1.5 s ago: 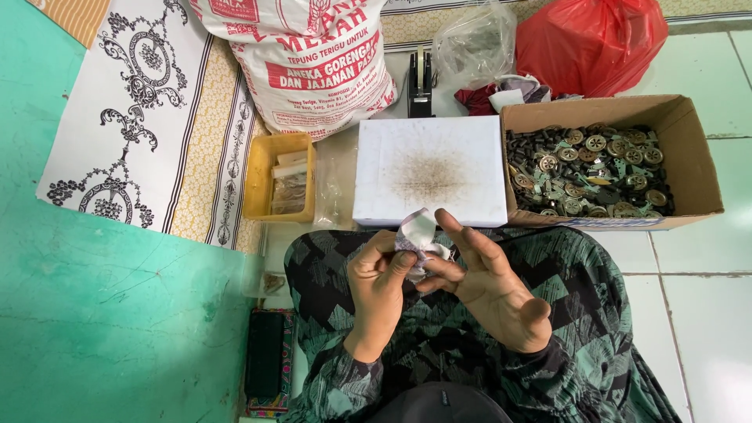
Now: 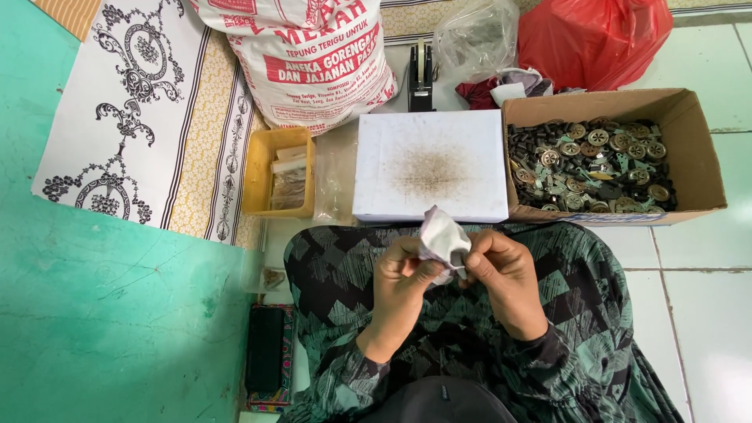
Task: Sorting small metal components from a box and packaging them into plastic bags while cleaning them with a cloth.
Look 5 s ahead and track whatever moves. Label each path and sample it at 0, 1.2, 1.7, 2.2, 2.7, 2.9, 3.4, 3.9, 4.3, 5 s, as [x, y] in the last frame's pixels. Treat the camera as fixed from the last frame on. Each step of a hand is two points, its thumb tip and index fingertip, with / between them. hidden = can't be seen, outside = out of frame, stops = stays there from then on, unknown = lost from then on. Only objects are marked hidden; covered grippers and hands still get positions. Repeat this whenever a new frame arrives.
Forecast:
white and lilac cloth: [443, 243] [420, 238] [423, 231] [415, 234] [411, 258] [402, 251] [417, 232] [436, 229] [443, 237] [413, 213]
left hand: [439, 258]/[433, 258] [403, 230]/[410, 231] [403, 238]/[412, 234] [387, 236]/[404, 222] [376, 233]/[398, 231] [343, 225]/[372, 233] [356, 226]/[364, 212] [340, 225]/[357, 257] [342, 220]/[364, 251] [391, 220]/[411, 225]
right hand: [467, 254]/[472, 272] [437, 265]/[431, 253] [419, 270]/[406, 239] [418, 271]/[400, 244] [422, 267]/[428, 236] [461, 248]/[458, 250] [503, 221]/[486, 236] [537, 208]/[512, 213] [549, 205]/[526, 209] [395, 294]/[391, 252]

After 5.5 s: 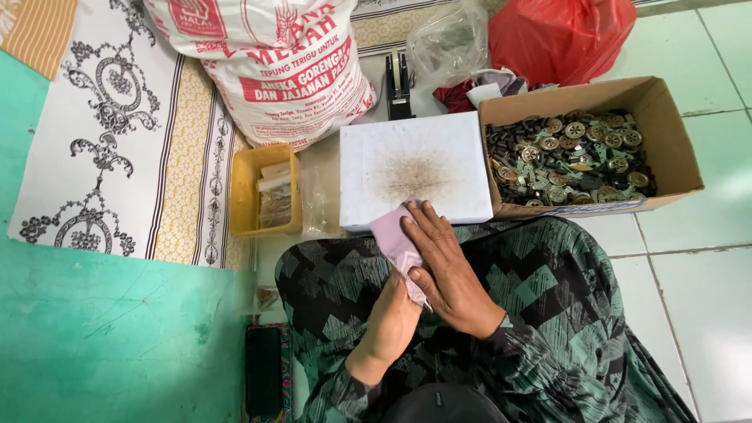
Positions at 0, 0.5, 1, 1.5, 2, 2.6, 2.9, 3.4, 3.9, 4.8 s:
white and lilac cloth: [397, 244] [448, 237] [450, 222] [456, 241] [432, 275] [429, 255] [426, 245] [427, 274] [422, 258] [422, 265]
left hand: [399, 276]/[419, 239] [478, 327]/[466, 247] [474, 304]/[452, 243] [434, 272]/[423, 237] [407, 255]/[415, 258] [362, 248]/[372, 244] [374, 254]/[389, 260] [410, 257]/[408, 265] [417, 256]/[409, 244] [421, 259]/[418, 253]
right hand: [410, 273]/[404, 220] [468, 234]/[444, 228] [454, 240]/[444, 245] [463, 254]/[452, 230] [435, 249]/[434, 272] [443, 238]/[441, 255] [443, 238]/[449, 239] [427, 255]/[428, 257] [431, 242]/[426, 248] [426, 257]/[430, 258]

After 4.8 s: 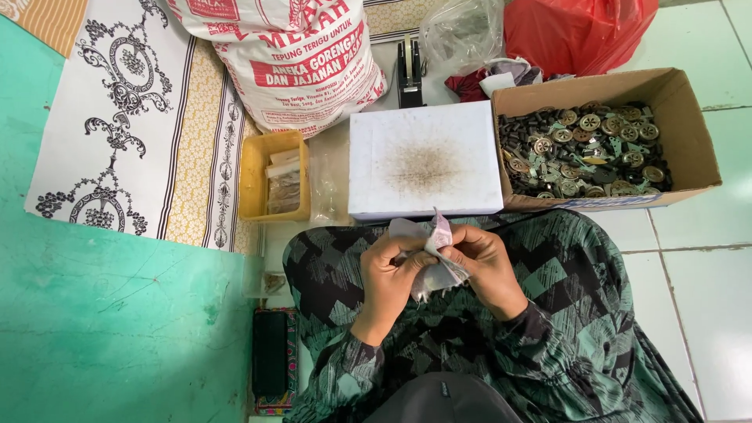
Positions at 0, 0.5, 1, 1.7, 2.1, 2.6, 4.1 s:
white and lilac cloth: [431, 255] [431, 246] [451, 233] [527, 60] [531, 76] stops
left hand: [432, 247]/[429, 241] [430, 224]/[432, 220] [434, 186]/[440, 184] [413, 127]/[414, 121] [426, 126]/[433, 134] [529, 155]/[529, 158] [519, 168]/[525, 171]
right hand: [436, 245]/[441, 247] [440, 234]/[436, 221] [456, 204]/[455, 194] [524, 55]/[544, 27] [573, 102]/[571, 98] [544, 150]/[541, 132] [549, 145]/[553, 144]

